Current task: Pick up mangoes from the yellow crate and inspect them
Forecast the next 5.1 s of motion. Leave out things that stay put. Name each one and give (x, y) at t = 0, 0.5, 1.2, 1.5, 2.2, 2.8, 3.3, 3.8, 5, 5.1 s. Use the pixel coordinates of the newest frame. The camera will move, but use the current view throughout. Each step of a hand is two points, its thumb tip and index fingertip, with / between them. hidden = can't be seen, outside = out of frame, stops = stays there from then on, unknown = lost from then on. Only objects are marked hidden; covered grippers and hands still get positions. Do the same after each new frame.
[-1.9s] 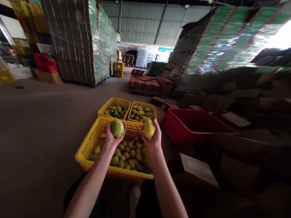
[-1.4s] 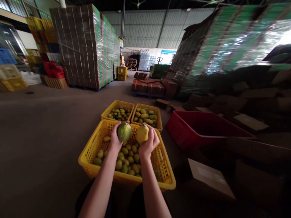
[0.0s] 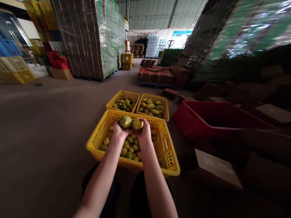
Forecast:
large green mango: (126, 122) (123, 119) (123, 119) (122, 119) (121, 119) (119, 118) (117, 117) (119, 119) (144, 119) (142, 119)
oval yellow mango: (137, 125) (142, 121) (138, 122) (141, 124) (143, 124) (143, 119) (141, 122) hidden (118, 116) (122, 118)
left hand: (122, 119)/(125, 115) (117, 110)/(121, 108) (117, 113)/(122, 114) (118, 116)/(120, 113) (115, 115)/(119, 112) (115, 116)/(118, 112) (113, 114)/(117, 109) (114, 114)/(120, 110) (112, 110)/(116, 106) (116, 110)/(120, 107)
right hand: (139, 118)/(139, 119) (148, 112)/(141, 111) (142, 115)/(141, 117) (143, 118)/(141, 119) (145, 121)/(143, 119) (147, 115)/(144, 115) (146, 116)/(143, 117) unknown

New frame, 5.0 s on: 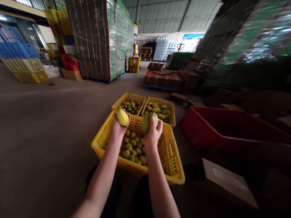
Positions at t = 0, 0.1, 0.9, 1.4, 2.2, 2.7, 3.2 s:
large green mango: (149, 123) (146, 123) (144, 127) (143, 128) (146, 127) (141, 123) (145, 125)
oval yellow mango: (123, 117) (127, 120) (132, 124) (133, 125) (134, 127) (127, 124) (124, 123)
left hand: (118, 112)/(122, 108) (121, 112)/(126, 109) (128, 114)/(133, 115) unknown
right hand: (150, 118)/(152, 119) (153, 116)/(151, 118) (151, 119)/(144, 119) (149, 124)/(144, 122) (160, 122)/(153, 124) (137, 119)/(144, 119) (151, 119)/(148, 119)

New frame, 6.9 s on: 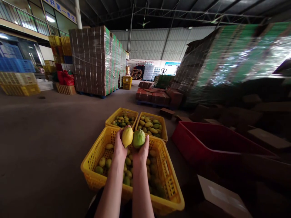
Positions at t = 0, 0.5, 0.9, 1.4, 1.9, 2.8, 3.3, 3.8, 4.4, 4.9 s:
large green mango: (139, 139) (136, 136) (136, 136) (143, 140) (148, 145) (138, 138) (134, 137) (133, 135) (129, 134) (140, 136)
oval yellow mango: (127, 136) (125, 133) (126, 134) (124, 137) (129, 141) (123, 138) (118, 136) (121, 136) (117, 137) (116, 135)
left hand: (121, 129)/(127, 126) (116, 130)/(122, 125) (120, 129)/(123, 123) (121, 129)/(123, 125) (125, 127)/(130, 132) (121, 129)/(123, 131) (116, 133)/(119, 128) (116, 129)/(120, 129) (114, 132)/(118, 129) (112, 129)/(117, 125)
right hand: (146, 134)/(140, 133) (141, 130)/(137, 132) (140, 129)/(136, 131) (149, 131)/(143, 131) (152, 134)/(148, 135) (143, 135)/(139, 134) (138, 135)/(133, 132) (144, 134)/(136, 136) (126, 133)/(132, 129) (146, 130)/(140, 130)

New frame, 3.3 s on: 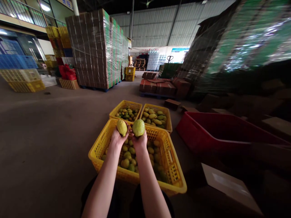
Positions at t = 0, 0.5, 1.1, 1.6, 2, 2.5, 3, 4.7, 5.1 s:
large green mango: (138, 128) (137, 126) (133, 125) (144, 127) (156, 135) (155, 132) (166, 132) hidden hidden
oval yellow mango: (122, 127) (125, 127) (121, 128) (120, 126) (130, 136) (128, 142) hidden hidden hidden
left hand: (120, 125)/(123, 119) (120, 121)/(124, 120) (118, 124)/(121, 121) (116, 121)/(121, 117) (130, 123)/(137, 128) (132, 137)/(134, 137) unknown
right hand: (142, 126)/(137, 124) (148, 125)/(140, 127) (130, 125)/(136, 120) (150, 121)/(144, 121) (163, 126)/(153, 126) (161, 127)/(155, 124) (172, 128)/(168, 126) (163, 153)/(163, 154) (150, 171)/(150, 173)

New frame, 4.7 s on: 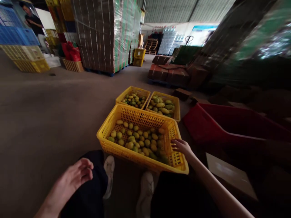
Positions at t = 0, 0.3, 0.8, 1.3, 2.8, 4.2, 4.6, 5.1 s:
plump pale yellow mango: (114, 134) (114, 134) (114, 134) (114, 134) (112, 134) (139, 116) (140, 118) (135, 117)
small yellow-green mango: (130, 133) (130, 133) (130, 133) (130, 133) (129, 131) (153, 116) (152, 117) (148, 117)
left hand: (82, 163)/(86, 160) (106, 133)/(108, 135) (117, 137)/(119, 132) (118, 137)/(118, 134) (108, 135)/(110, 126) (133, 106)/(137, 108) (134, 107)/(139, 112) (128, 105)/(136, 107)
right hand: (171, 140)/(170, 141) (155, 154)/(154, 156) (154, 154)/(153, 153) (154, 154)/(153, 153) (129, 135)/(130, 130) (147, 120)/(152, 111) (146, 124)/(151, 111) (148, 115)/(145, 112)

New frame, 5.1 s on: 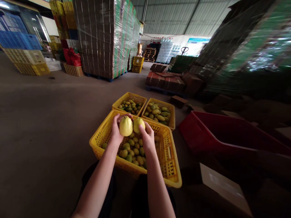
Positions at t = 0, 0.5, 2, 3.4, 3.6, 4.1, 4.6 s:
plump pale yellow mango: (126, 126) (126, 126) (135, 130) (138, 128) (139, 127) (138, 125) (140, 134)
small yellow-green mango: (139, 125) (142, 122) (122, 126) (126, 124) (124, 123) (123, 124) (124, 130)
left hand: (120, 113)/(128, 116) (121, 117)/(130, 116) (119, 115)/(126, 120) (123, 119)/(125, 117) (120, 119)/(124, 117) (120, 120)/(123, 117) (126, 117)/(125, 124)
right hand: (138, 124)/(137, 121) (139, 122)/(144, 115) (125, 133)/(133, 123) (143, 122)/(136, 123) (145, 121)/(138, 124) (145, 120)/(139, 121) (144, 124)/(137, 127)

